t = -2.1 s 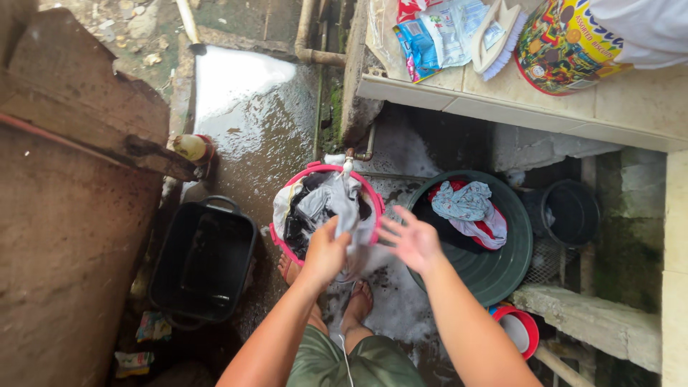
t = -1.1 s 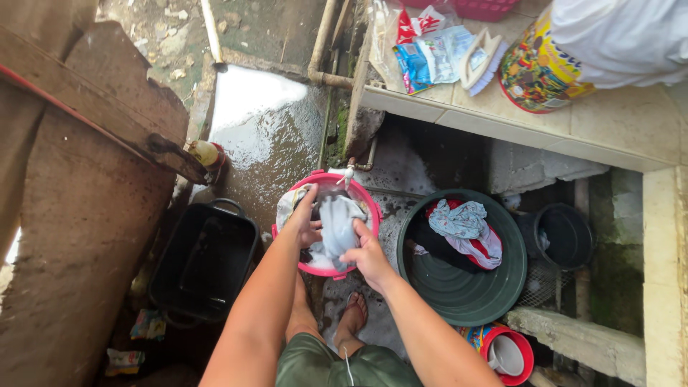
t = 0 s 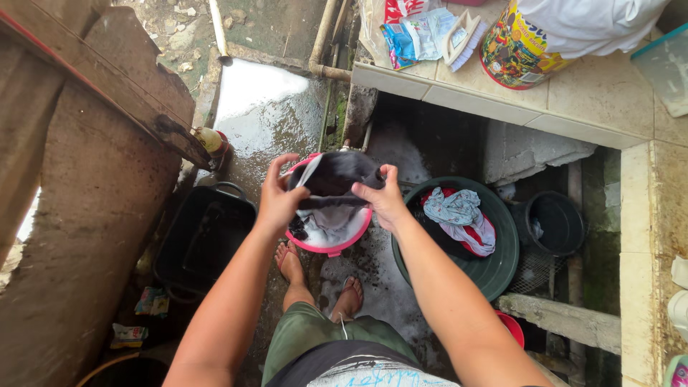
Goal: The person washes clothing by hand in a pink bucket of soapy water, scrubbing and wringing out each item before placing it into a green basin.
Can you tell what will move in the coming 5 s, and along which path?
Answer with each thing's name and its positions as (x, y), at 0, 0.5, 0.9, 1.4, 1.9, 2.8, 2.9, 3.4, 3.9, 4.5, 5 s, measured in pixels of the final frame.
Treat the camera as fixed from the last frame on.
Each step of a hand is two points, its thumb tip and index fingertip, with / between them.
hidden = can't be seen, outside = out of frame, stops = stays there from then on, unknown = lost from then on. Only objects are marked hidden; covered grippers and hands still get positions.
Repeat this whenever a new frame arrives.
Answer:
grey pants with black waistband: (337, 185) (327, 213) (330, 214) (322, 204) (330, 213) (330, 221) (331, 225) (324, 217) (328, 179) (404, 137) (344, 180)
left hand: (305, 193)/(299, 159) (313, 225)/(301, 207) (304, 228)/(317, 211) (276, 210)/(280, 193) (302, 219)/(305, 209) (311, 242)/(316, 237) (311, 244)/(317, 240) (296, 221)/(302, 208) (297, 175)/(297, 155) (359, 69)/outside (300, 185)/(291, 150)
right hand: (356, 185)/(377, 170) (338, 203)/(350, 190) (350, 200)/(358, 192) (383, 212)/(368, 214) (358, 234)/(359, 201) (335, 259)/(335, 253) (335, 257)/(335, 251) (355, 230)/(349, 217) (367, 174)/(358, 150) (488, 88)/outside (394, 174)/(375, 150)

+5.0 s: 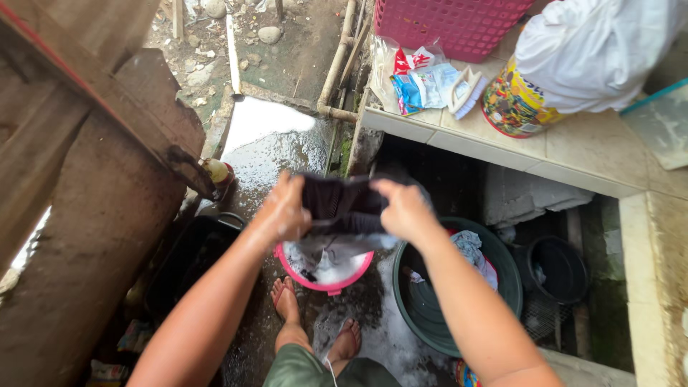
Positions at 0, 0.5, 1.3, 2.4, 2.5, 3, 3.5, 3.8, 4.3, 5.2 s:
grey pants with black waistband: (344, 212) (321, 251) hidden (349, 192) (352, 191) (357, 171) (329, 228) (327, 248) (325, 261) (322, 256)
left hand: (302, 214)/(297, 182) (299, 264)/(305, 246) (304, 287)/(312, 278) (260, 156)/(278, 118) (248, 143)/(280, 100) (240, 119)/(292, 53) (286, 242)/(293, 213) (302, 264)/(309, 243) (311, 279)/(319, 263) (284, 257)/(290, 243)
right hand: (390, 208)/(374, 185) (341, 268)/(334, 247) (338, 297)/(336, 289) (466, 178)/(423, 139) (494, 169)/(443, 129) (531, 130)/(469, 88) (381, 229)/(363, 209) (357, 267)/(349, 243) (338, 283)/(334, 268) (360, 260)/(350, 250)

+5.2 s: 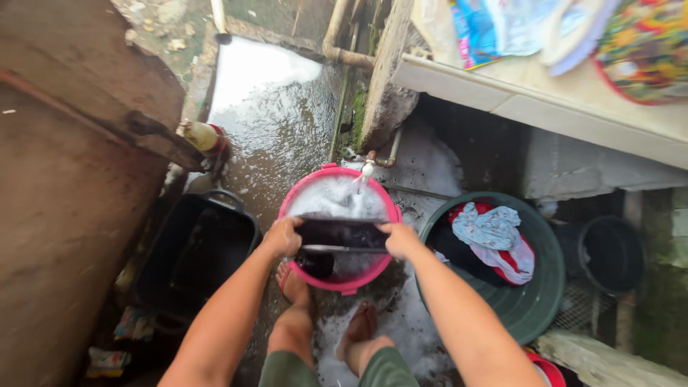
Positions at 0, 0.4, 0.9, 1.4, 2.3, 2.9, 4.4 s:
grey pants with black waistband: (341, 236) (378, 226) hidden hidden (355, 211) (346, 227) (363, 206)
left hand: (294, 239)/(301, 221) (306, 198)/(325, 164) unknown
right hand: (386, 241)/(375, 227) (485, 208)/(443, 165) unknown

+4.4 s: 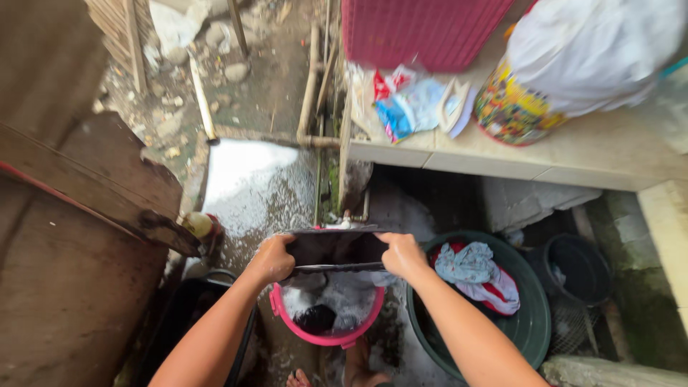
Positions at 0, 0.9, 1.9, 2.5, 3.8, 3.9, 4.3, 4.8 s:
grey pants with black waistband: (335, 256) (390, 209) (334, 269) (328, 284) (334, 268) (337, 262) (352, 257) (374, 264)
left hand: (283, 257)/(290, 235) (233, 141)/(276, 67) (309, 290)/(316, 263) (305, 299)/(316, 287) (275, 279)/(264, 264) (270, 269)/(263, 249) (249, 249)/(226, 241) (422, 224)/(378, 155)
right hand: (393, 252)/(375, 233) (601, 131)/(528, 70) (357, 292)/(353, 269) (348, 303)/(354, 292) (398, 287)/(408, 270) (407, 273)/(413, 262) (460, 240)/(462, 227) (380, 146)/(389, 151)

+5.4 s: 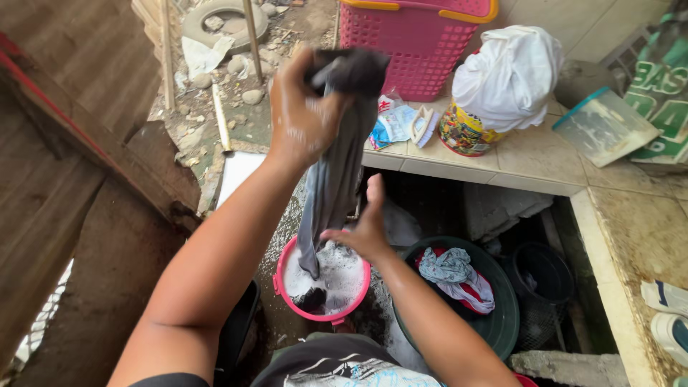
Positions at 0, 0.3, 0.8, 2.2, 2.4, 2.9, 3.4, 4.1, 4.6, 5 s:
grey pants with black waistband: (339, 145) (335, 118) (259, 206) (319, 193) (294, 213) (316, 207) (318, 209) (323, 184) (308, 197) (312, 203)
left hand: (349, 88)/(335, 77) (328, 55)/(299, 33) (165, 192)/(148, 195) (313, 191)/(310, 168) (321, 205)/(327, 189) (324, 218)/(319, 183) (332, 227)/(324, 215) (331, 213)/(338, 170) (333, 219)/(329, 189) (294, 181)/(295, 186)
right hand: (323, 232)/(378, 175) (301, 209)/(316, 192) (326, 185)/(341, 160) (372, 213)/(373, 169) (369, 178)/(333, 198) (328, 183)/(341, 172) (318, 192)/(326, 179) (328, 217)/(323, 235) (367, 186)/(330, 185) (358, 178)/(333, 181)

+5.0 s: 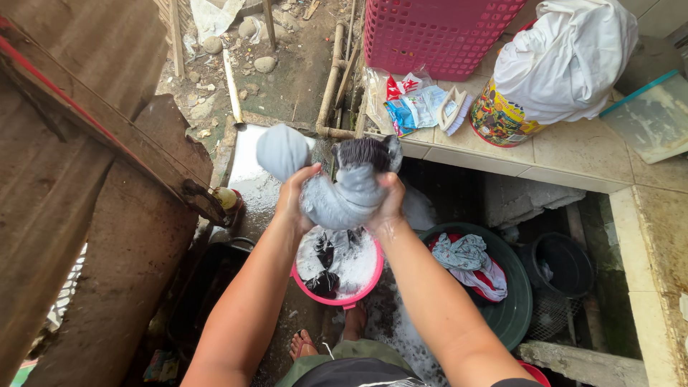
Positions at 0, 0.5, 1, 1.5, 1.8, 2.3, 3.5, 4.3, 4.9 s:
grey pants with black waistband: (335, 193) (329, 178) (299, 165) (358, 209) (348, 219) (309, 199) (354, 219) (358, 222) (298, 261)
left hand: (317, 168)/(317, 171) (338, 164)/(348, 168) (307, 166)/(279, 129) (376, 216)/(376, 177) (392, 234)/(396, 204) (349, 205)/(337, 186) (365, 247)/(372, 243) (304, 239)/(297, 192) (235, 324)/(192, 251)
right hand: (388, 169)/(359, 170) (347, 223)/(340, 201) (399, 185)/(373, 149) (354, 212)/(306, 229) (345, 216)/(312, 212) (405, 185)/(365, 177) (337, 279)/(346, 272) (425, 210)/(406, 208) (390, 269)/(359, 267)

